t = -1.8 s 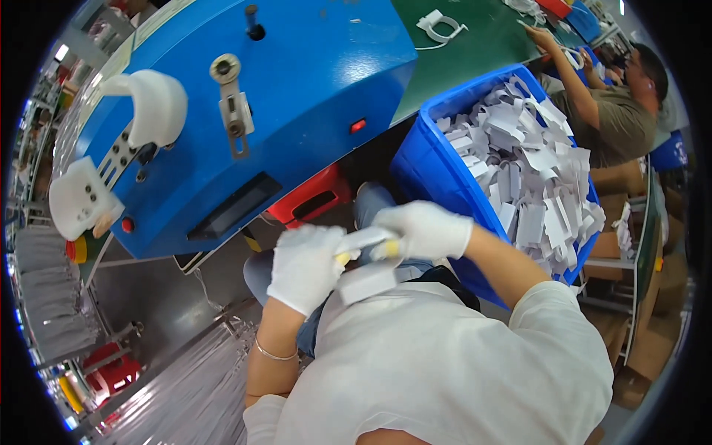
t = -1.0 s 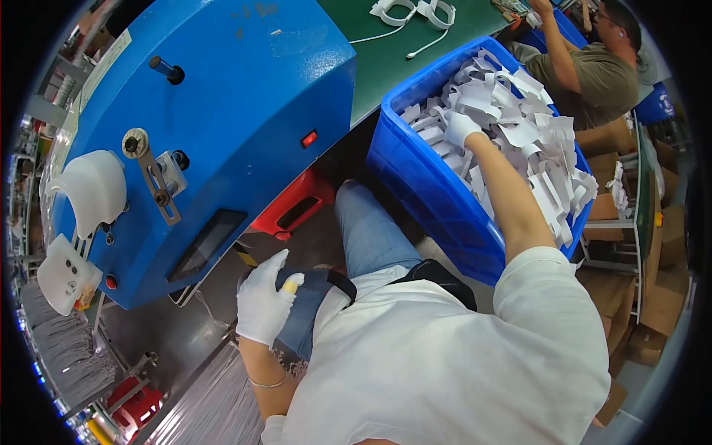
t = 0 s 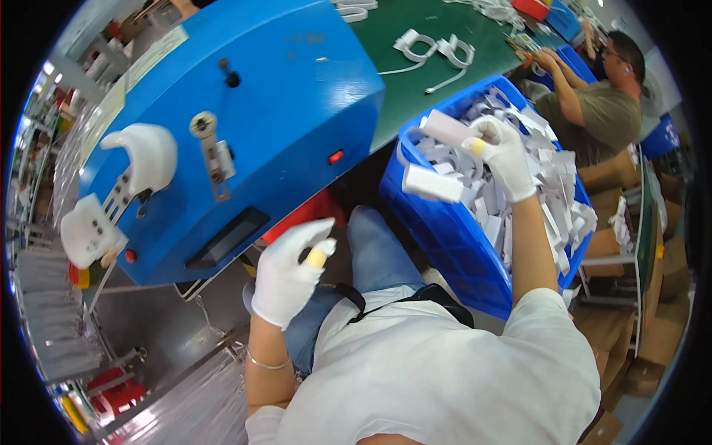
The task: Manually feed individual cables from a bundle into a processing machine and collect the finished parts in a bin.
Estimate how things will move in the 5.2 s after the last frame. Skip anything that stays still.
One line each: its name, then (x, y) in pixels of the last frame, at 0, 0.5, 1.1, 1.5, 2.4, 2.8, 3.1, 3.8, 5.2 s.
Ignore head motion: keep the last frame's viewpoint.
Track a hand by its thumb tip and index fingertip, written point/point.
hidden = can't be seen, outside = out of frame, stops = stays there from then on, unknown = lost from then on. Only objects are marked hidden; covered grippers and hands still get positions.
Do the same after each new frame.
white paper cable holder: (434, 156) (125, 237) (105, 201) (109, 194) stops
white cable: hidden hidden hidden hidden outside outside (171, 324) (286, 301) (365, 194)
left hand: (334, 246)/(325, 222) (98, 251)/(80, 225) (70, 217)/(75, 193) (139, 242)/(156, 221) outside outside (312, 309)/(290, 283) (167, 362)/(205, 360) (117, 290)/(89, 272)
right hand: (467, 145)/(469, 135) (180, 124)/(169, 91) (129, 130)/(138, 111) (93, 152)/(101, 136) (125, 202)/(94, 197) (121, 335)/(81, 285) (160, 408)/(155, 349) (341, 229)/(315, 197) (329, 22)/(331, 25)

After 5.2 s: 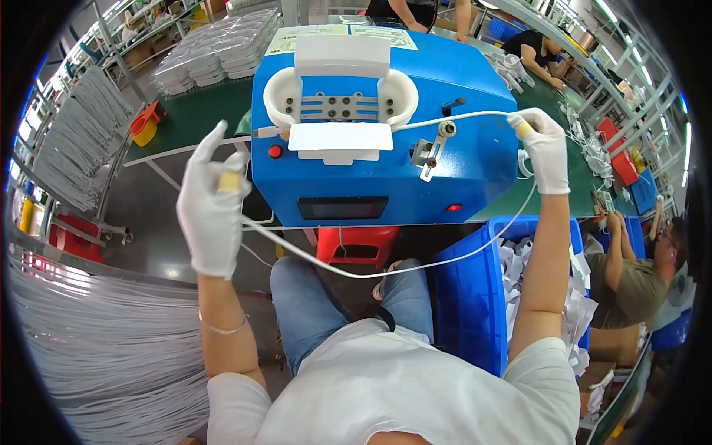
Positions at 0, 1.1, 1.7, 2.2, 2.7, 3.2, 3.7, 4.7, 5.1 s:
white cable: (495, 234) (526, 174) (490, 135) (421, 106) (407, 101) (389, 113) (399, 117) (402, 111) (406, 96)
left hand: (240, 163)/(222, 126) (354, 313)/(360, 302) (385, 295)/(397, 286) (333, 115)/(360, 97) (271, 51)/(292, 44) (308, 74)/(315, 56) (310, 67)/(312, 43) (311, 77)/(310, 61) (271, 117)/(261, 76)
right hand: (511, 117)/(510, 120) (534, 156)/(530, 163) (519, 149)/(516, 158) (460, 69)/(463, 66) (392, 25)/(381, 10) (376, 77)/(373, 65) (350, 65)/(346, 57) (339, 64)/(353, 64) (379, 47)/(353, 49)

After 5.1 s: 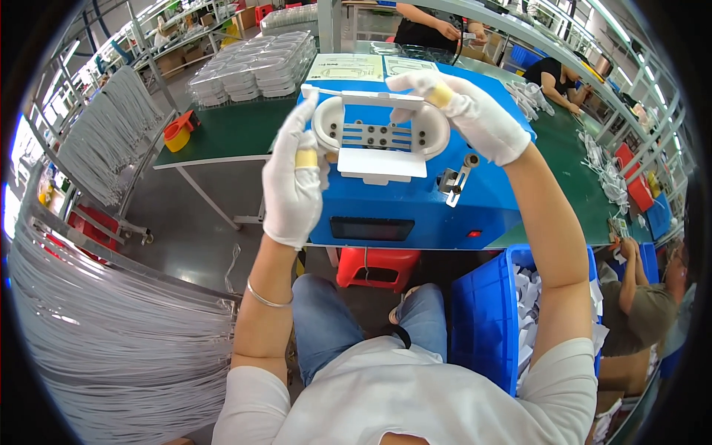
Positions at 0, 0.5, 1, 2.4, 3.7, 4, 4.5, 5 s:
white paper cable holder: (380, 133) (388, 137) (557, 175) (549, 186) stops
white cable: (439, 131) (305, 106) (558, 190) (548, 191) stops
white paper cable holder: hidden hidden hidden (396, 118) (378, 123) stops
white cable: hidden hidden hidden hidden hidden (73, 271) (377, 170) (436, 265)
left hand: (318, 140)/(310, 101) (372, 194)/(376, 142) (338, 256)/(331, 222) (331, 98)/(335, 78) (91, 244)/(74, 256) (74, 273)/(75, 274) (451, 328)/(445, 321) (166, 278)/(201, 291)
right hand: (418, 86)/(393, 83) (420, 102)/(407, 89) (572, 191)/(569, 194) (470, 116)/(460, 100) (468, 113)/(460, 86) (468, 136)/(451, 103) (400, 201)/(349, 178) (569, 233)/(540, 221)

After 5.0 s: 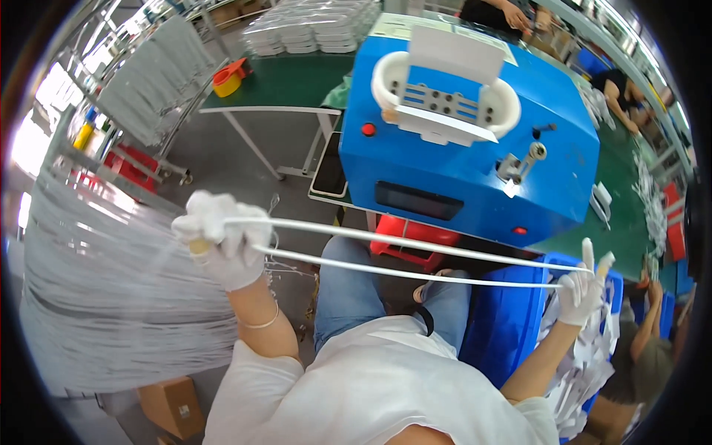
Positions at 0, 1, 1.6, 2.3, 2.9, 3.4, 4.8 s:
white cable: (478, 256) (541, 253) (561, 265) (614, 209) (575, 195) (439, 212) (356, 188)
left hand: (186, 222)/(223, 241) (365, 94)/(372, 99) (375, 118)/(358, 92) (447, 281)/(457, 265) (432, 313)/(442, 300) (415, 333)/(430, 322) (316, 41)/(334, 45)
right hand: (608, 258)/(584, 236) (586, 232)/(581, 230) (601, 159)/(594, 161) (614, 210)/(609, 217) (581, 211)/(576, 231) (501, 248)/(489, 277) (393, 247)/(376, 253)

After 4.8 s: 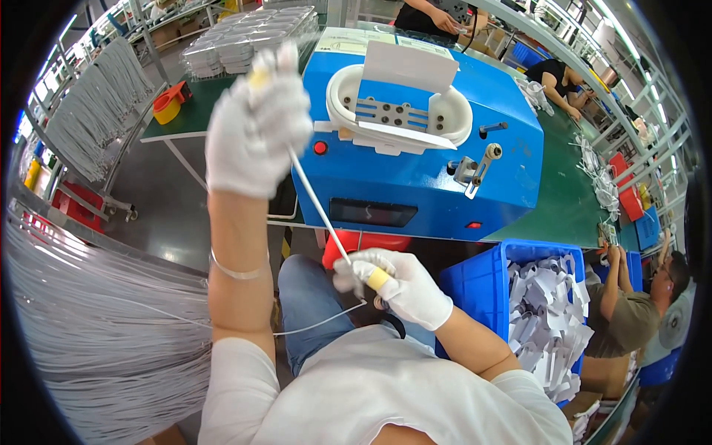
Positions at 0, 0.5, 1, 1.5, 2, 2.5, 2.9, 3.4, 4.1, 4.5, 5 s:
white cable: (317, 207) (385, 203) (302, 78) (338, 34) (434, 21) (358, 24) (362, 15) (295, 85) (413, 172) (494, 134) (442, 85)
left hand: (268, 57)/(289, 60) (392, 238)/(413, 223) (310, 94)/(320, 94) (298, 49)/(313, 58) outside outside/(300, 12) outside/(307, 4) (264, 107)/(277, 118) (457, 234)/(461, 227) (384, 59)/(401, 70) (407, 48)/(422, 51)
right hand: (360, 261)/(342, 269) (438, 266)/(416, 277) (494, 153)/(492, 132) (468, 113)/(459, 97) (458, 93)/(450, 97) (444, 76)/(437, 80) (450, 89)/(441, 89) (546, 147)/(530, 135) (468, 253)/(449, 260) (551, 142)/(555, 148) outside

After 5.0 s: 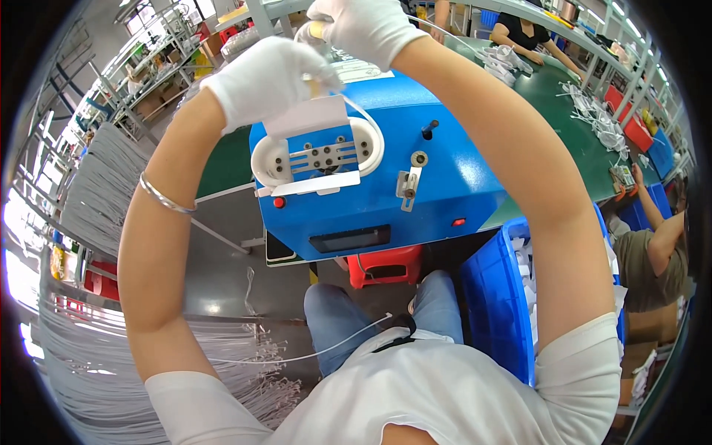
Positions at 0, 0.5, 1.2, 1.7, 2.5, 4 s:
white cable: (358, 109) (254, 171) (413, 173) (399, 124) (317, 89) (278, 164)
left hand: (309, 92)/(325, 86) (245, 206)/(254, 210) (360, 251)/(370, 251) (275, 96)/(297, 82) (279, 82)/(288, 73) (259, 137)/(262, 135)
right hand: (306, 27)/(324, 22) (463, 199)/(456, 178) (471, 182)/(469, 185) (418, 67)/(410, 58) (359, 93)/(354, 93) (378, 107)/(370, 105)

